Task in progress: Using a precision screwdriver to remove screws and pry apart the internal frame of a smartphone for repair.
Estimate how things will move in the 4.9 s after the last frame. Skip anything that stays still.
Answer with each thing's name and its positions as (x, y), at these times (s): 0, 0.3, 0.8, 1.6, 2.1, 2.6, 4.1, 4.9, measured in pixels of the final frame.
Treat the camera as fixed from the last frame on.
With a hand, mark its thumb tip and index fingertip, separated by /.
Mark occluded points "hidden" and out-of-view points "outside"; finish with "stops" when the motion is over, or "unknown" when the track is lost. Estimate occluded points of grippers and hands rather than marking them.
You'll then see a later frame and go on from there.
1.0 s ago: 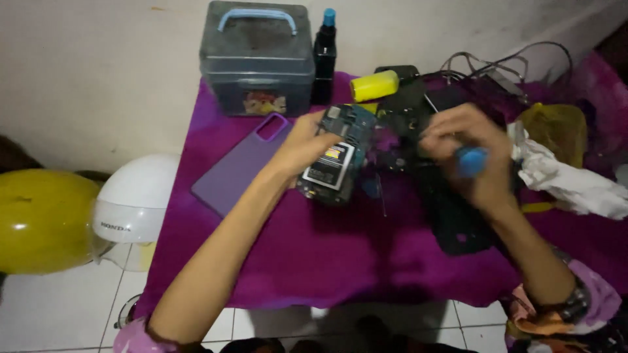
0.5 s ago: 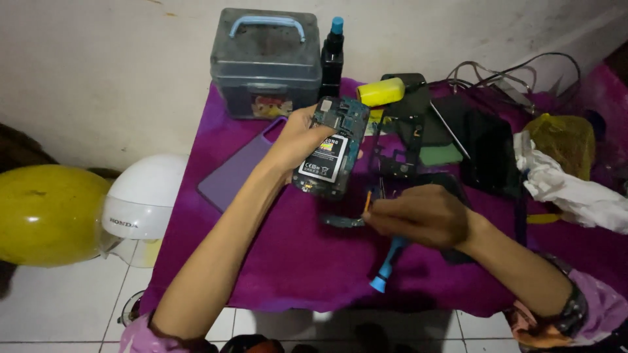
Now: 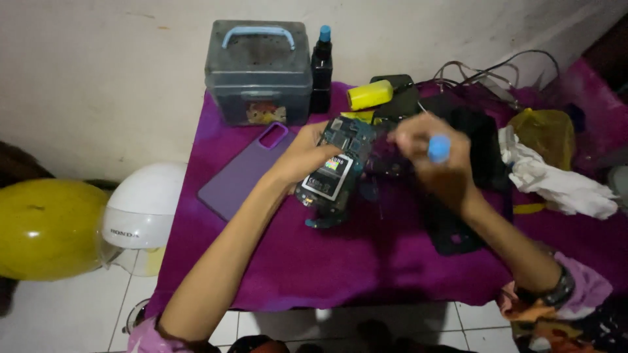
opened smartphone: (337, 165) (338, 173) (342, 182) (344, 181) (345, 192) (342, 190) (341, 189) (337, 179)
blue precision screwdriver: (438, 150) (370, 152) (375, 137) (411, 122) (391, 130) (389, 125) (392, 137) (372, 171)
Samsung phone battery: (329, 176) (332, 184) (335, 190) (329, 189) (326, 200) (319, 197) (314, 199) (314, 192)
left hand: (345, 156)/(354, 143) (360, 156)/(364, 142) (356, 164)/(358, 122) (351, 167)/(370, 143) (350, 178)/(371, 160) (347, 179)/(366, 159) (346, 181)/(367, 156) (337, 166)/(361, 143)
right hand: (392, 146)/(387, 139) (361, 177)/(354, 137) (364, 169)/(361, 148) (384, 144)/(382, 131) (378, 153)/(395, 164) (377, 149)/(389, 160) (379, 161)/(374, 156) (366, 176)/(359, 145)

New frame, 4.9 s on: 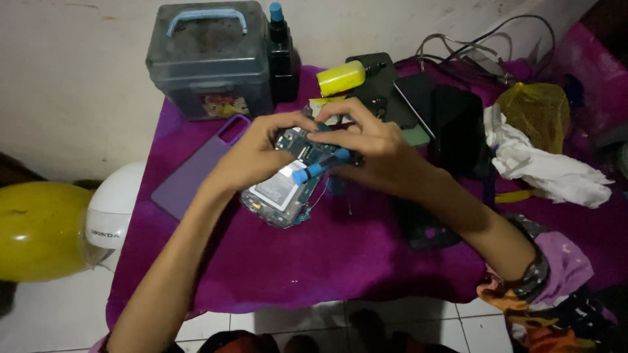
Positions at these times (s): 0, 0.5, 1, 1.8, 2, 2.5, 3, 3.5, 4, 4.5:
opened smartphone: (290, 175) (288, 174) (301, 175) (328, 181) (324, 183) (287, 170) (285, 176) (284, 176) (293, 174) (296, 174)
blue precision screwdriver: (325, 165) (333, 184) (335, 183) (373, 181) (371, 181) (339, 173) (331, 157) (336, 143) (341, 118) (339, 115)
Samsung phone battery: (280, 186) (282, 196) (312, 210) (360, 232) stops
left hand: (295, 159)/(318, 132) (313, 159)/(321, 93) (323, 153)/(321, 164) (309, 158)/(317, 167) (306, 156)/(310, 171) (297, 125)/(273, 148) (314, 163)/(310, 106) (312, 156)/(319, 135) (312, 156)/(319, 131) (314, 155)/(324, 128)
right hand: (319, 170)/(308, 136) (335, 151)/(326, 152) (349, 141)/(337, 139) (439, 145)/(433, 143) (409, 128)/(406, 125) (345, 141)/(323, 137) (320, 172)/(307, 141) (328, 165)/(332, 108) (330, 167)/(338, 88) (328, 167)/(335, 89)

